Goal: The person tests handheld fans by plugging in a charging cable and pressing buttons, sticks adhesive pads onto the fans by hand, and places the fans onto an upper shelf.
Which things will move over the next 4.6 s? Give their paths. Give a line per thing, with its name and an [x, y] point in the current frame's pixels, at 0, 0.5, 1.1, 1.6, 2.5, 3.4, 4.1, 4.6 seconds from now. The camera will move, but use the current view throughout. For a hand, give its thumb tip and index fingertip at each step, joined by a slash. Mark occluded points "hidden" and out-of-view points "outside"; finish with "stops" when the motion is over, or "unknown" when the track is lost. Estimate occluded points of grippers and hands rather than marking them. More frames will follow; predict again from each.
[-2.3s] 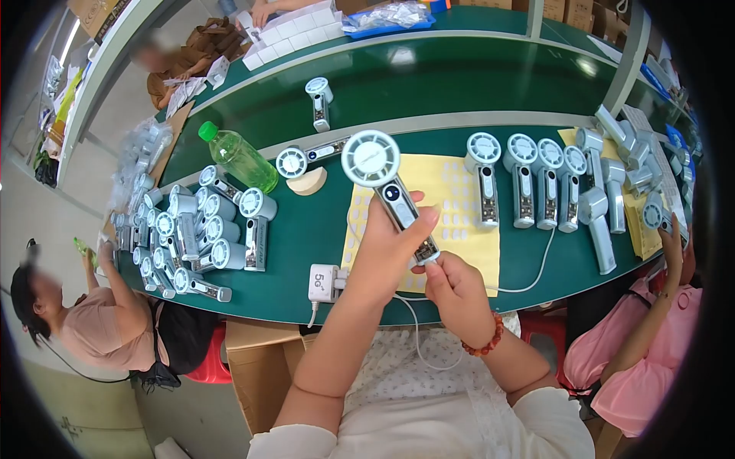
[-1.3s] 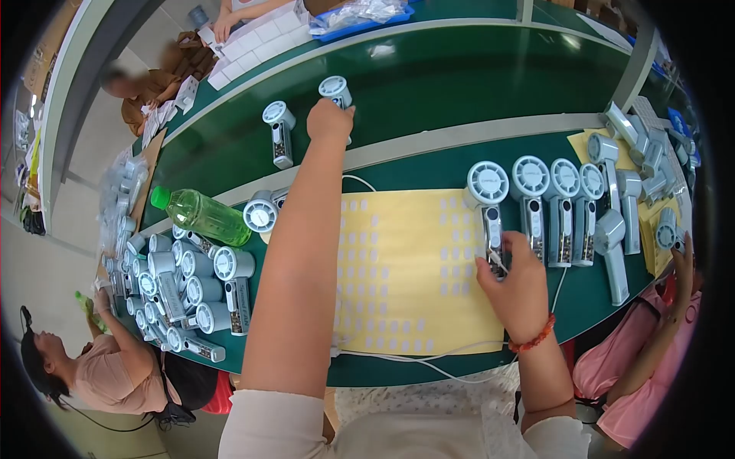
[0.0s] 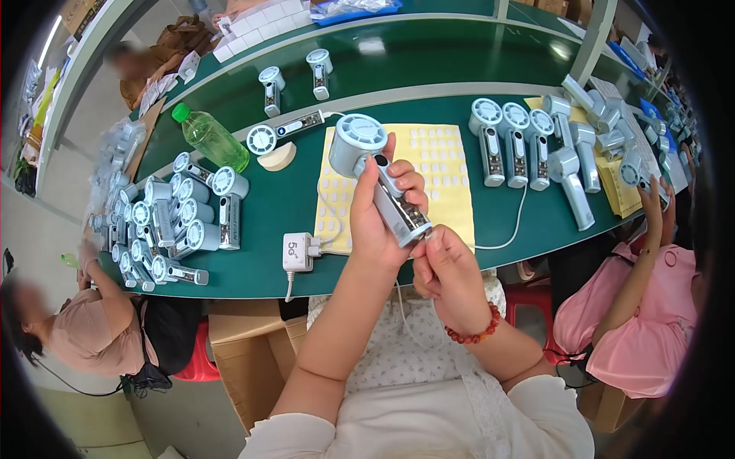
light blue handheld fan: [381, 178] [366, 175] [355, 176] [348, 181] [345, 25] [319, 68] stops
light blue handheld fan: [489, 139] [489, 139] [489, 139] [489, 139] [489, 139] [493, 131] [371, 184] [358, 188]
white charging cable: [404, 319] [402, 324] [404, 325] [405, 321] [437, 269] [427, 288] [400, 313] [401, 310]
left hand: [365, 161]/[394, 139] [354, 167]/[379, 132] [354, 208]/[379, 132] [344, 222]/[373, 134] [360, 41]/[346, 45] [424, 86]/[420, 105] [355, 159]/[380, 157] [336, 179]/[365, 167]
right hand: [434, 235]/[420, 254] [418, 246]/[406, 266] [405, 264]/[393, 279] [392, 260]/[385, 274] [487, 169]/[499, 159] [514, 170]/[502, 162] [451, 239]/[428, 266] [429, 255]/[405, 283]

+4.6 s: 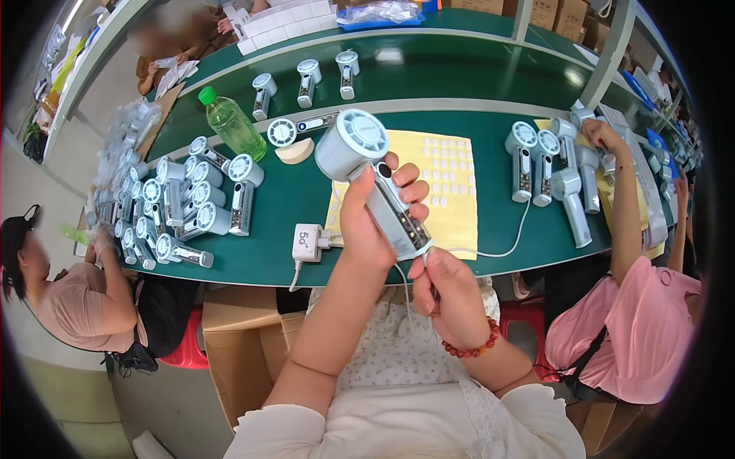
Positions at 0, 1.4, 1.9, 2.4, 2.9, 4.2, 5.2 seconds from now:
light blue handheld fan: [377, 184] [417, 144] [375, 193] [385, 244] [392, 247] [384, 261] [386, 260]
white charging cable: [408, 301] [415, 304] [483, 227] stops
left hand: [362, 170]/[389, 163] [451, 174]/[409, 146] [390, 224]/[365, 186] [393, 286]/[372, 245] [397, 286]/[376, 248] [386, 280]/[372, 254] [394, 284]/[375, 258]
right hand: [439, 249]/[414, 274] [441, 216]/[428, 231] [491, 177]/[494, 142] [420, 239]/[404, 201] [426, 240]/[415, 211] [439, 214]/[438, 200] [410, 251]/[412, 240]

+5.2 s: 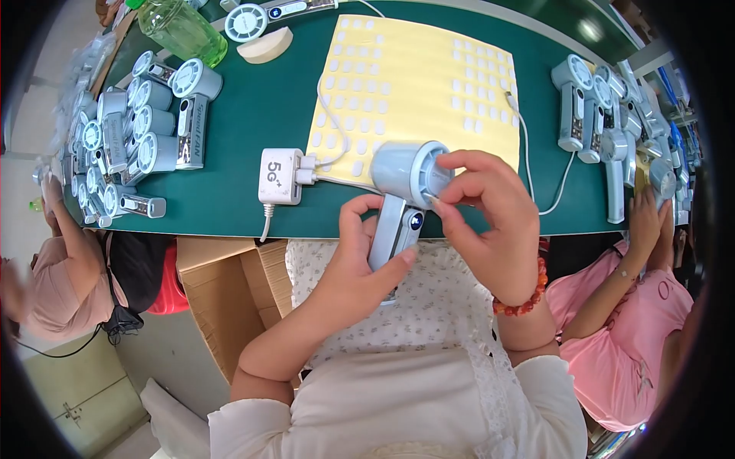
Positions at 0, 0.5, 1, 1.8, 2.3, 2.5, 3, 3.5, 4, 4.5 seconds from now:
light blue handheld fan: [401, 212] [402, 211] [400, 212] [401, 213] [401, 213] [400, 213] [400, 209] [403, 208] [407, 222] [399, 228]
left hand: [412, 252]/[383, 204] [414, 254]/[383, 206] [414, 253]/[382, 205] [414, 252]/[383, 206] [416, 254]/[382, 206] [415, 253]/[382, 207] [416, 258]/[382, 208] [418, 261]/[383, 209] [403, 278]/[386, 214] [397, 281]/[388, 213]
right hand: [445, 207]/[452, 194] [444, 207]/[446, 197] [442, 200]/[449, 189] [434, 197]/[447, 190] [430, 201]/[444, 193] [430, 201]/[443, 193] [439, 207]/[450, 180] [447, 208]/[460, 190] [458, 241]/[413, 175] [430, 261]/[403, 176]

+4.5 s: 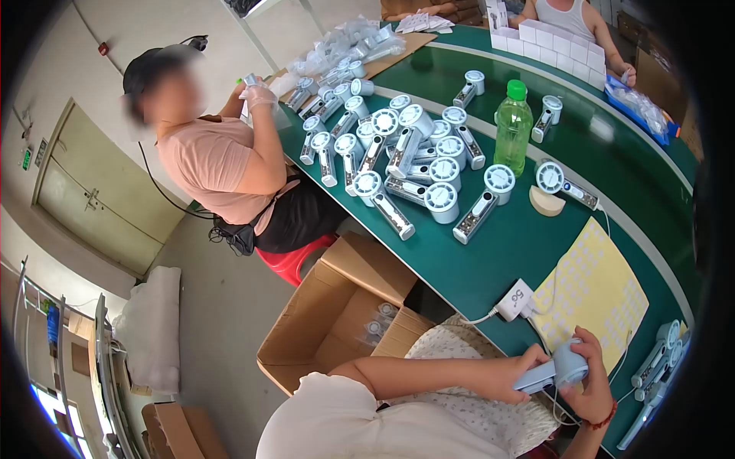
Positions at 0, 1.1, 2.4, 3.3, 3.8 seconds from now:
light blue handheld fan: [551, 372] [549, 372] [628, 387] [634, 413] [636, 400]
right hand: [558, 394]/[574, 348] [566, 395]/[579, 345] [638, 401]/[623, 373] unknown

